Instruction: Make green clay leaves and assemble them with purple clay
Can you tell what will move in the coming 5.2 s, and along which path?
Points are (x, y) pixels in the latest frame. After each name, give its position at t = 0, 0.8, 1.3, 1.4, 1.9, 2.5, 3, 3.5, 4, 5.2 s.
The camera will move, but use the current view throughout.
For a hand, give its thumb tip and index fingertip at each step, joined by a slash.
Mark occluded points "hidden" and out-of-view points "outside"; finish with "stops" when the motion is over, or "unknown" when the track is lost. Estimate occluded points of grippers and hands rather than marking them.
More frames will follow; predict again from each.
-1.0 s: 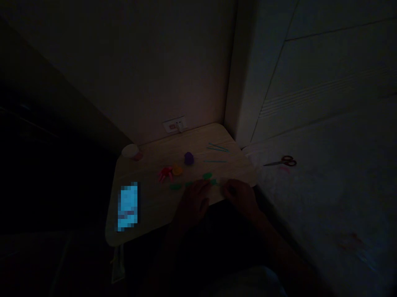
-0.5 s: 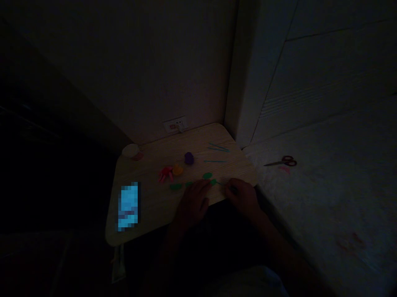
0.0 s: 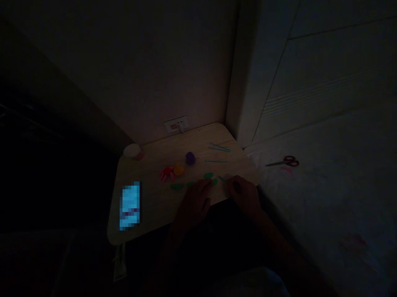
left hand: (207, 199)/(215, 184) (211, 199)/(210, 185) (212, 200)/(211, 183) (211, 198)/(210, 182) (213, 205)/(218, 191) stops
right hand: (229, 183)/(228, 185) (227, 185)/(219, 182) (224, 188)/(215, 185) (224, 187)/(214, 180) (229, 186)/(222, 185) (229, 186)/(223, 187) (228, 185)/(223, 184) (229, 181)/(231, 185) (228, 180)/(221, 182) (227, 180)/(220, 179)

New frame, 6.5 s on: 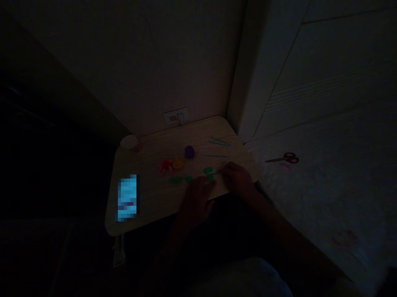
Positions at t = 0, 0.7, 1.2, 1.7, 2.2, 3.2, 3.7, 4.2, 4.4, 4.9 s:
light blue clay sculpting tool: (218, 172) (218, 173) (218, 174) (218, 175) (219, 177) (220, 179) (221, 180) (222, 175) (220, 174) (215, 178)
right hand: (224, 174)/(218, 174) (224, 174)/(218, 174) (225, 174)/(219, 175) (226, 177)/(219, 178) (227, 178)/(220, 180) (228, 181)/(221, 182) (229, 181)/(224, 184) (228, 177)/(224, 177) (216, 181)/(219, 173) (222, 179)/(212, 176)

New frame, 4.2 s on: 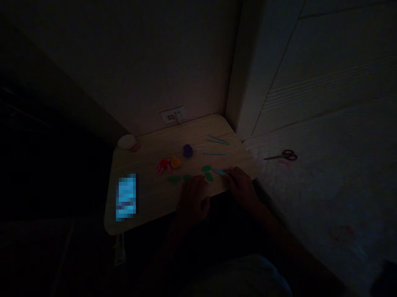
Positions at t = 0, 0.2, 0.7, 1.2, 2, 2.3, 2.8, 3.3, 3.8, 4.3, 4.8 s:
light blue clay sculpting tool: (220, 173) (218, 172) (213, 176) (220, 172) (218, 178) (217, 177) (217, 177) (218, 176) (220, 174) (219, 172) (223, 163)
right hand: (226, 175)/(221, 175) (214, 180)/(217, 171) (219, 177)/(210, 174) (227, 176)/(221, 172) (225, 182)/(218, 179) (222, 182)/(220, 184) (223, 180)/(219, 181) (225, 179)/(220, 179) (225, 176)/(221, 177) (225, 174)/(223, 174) (227, 166)/(224, 168)

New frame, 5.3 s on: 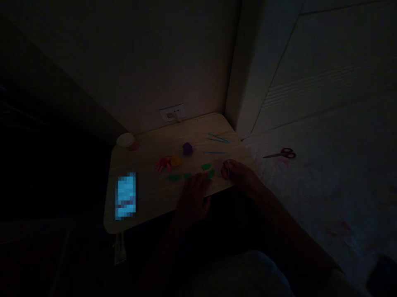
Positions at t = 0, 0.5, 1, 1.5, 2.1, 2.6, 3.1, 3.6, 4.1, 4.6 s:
light blue clay sculpting tool: (225, 165) (221, 168) (224, 165) (217, 166) (218, 167) (221, 165) (235, 154) (203, 158) (207, 164) (204, 160)
left hand: (208, 197)/(214, 181) (209, 197)/(213, 182) (209, 197)/(213, 180) (208, 197)/(213, 182) (208, 198)/(213, 182) (208, 197)/(212, 179) (200, 186)/(201, 171) (205, 185)/(206, 170) (205, 184)/(201, 167) (204, 183)/(204, 168)
right hand: (227, 163)/(226, 169) (223, 170)/(223, 171) (220, 168)/(227, 167) (214, 169)/(216, 167) (216, 170)/(217, 168) (220, 167)/(222, 165) (233, 157)/(233, 157) (204, 157)/(203, 159) (205, 167)/(204, 168) (206, 159)/(204, 161)

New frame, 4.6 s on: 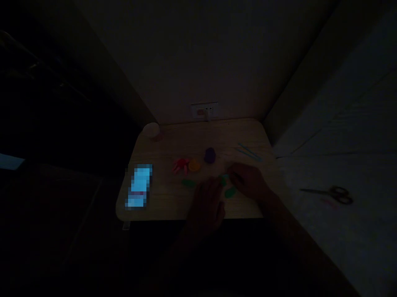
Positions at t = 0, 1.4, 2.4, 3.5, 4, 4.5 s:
right hand: (231, 175)/(227, 176) (230, 173)/(227, 172) (230, 171)/(221, 171) (229, 170)/(220, 172) (231, 170)/(222, 171) (228, 172)/(219, 173)

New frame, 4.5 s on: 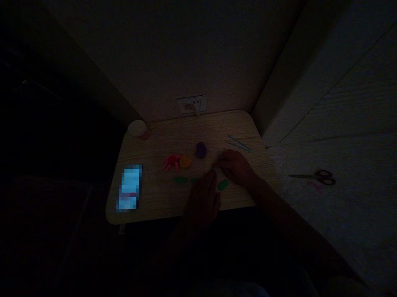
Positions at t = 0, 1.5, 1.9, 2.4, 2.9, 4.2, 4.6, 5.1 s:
light blue clay sculpting tool: (215, 167) (219, 169) (223, 162) (218, 169) (218, 169) (222, 164) (222, 163) (222, 167)
right hand: (219, 165)/(211, 167) (228, 170)/(220, 174) (234, 166)/(224, 166) (228, 171)/(219, 171) (231, 172)/(222, 172) (226, 169)/(220, 167) stops

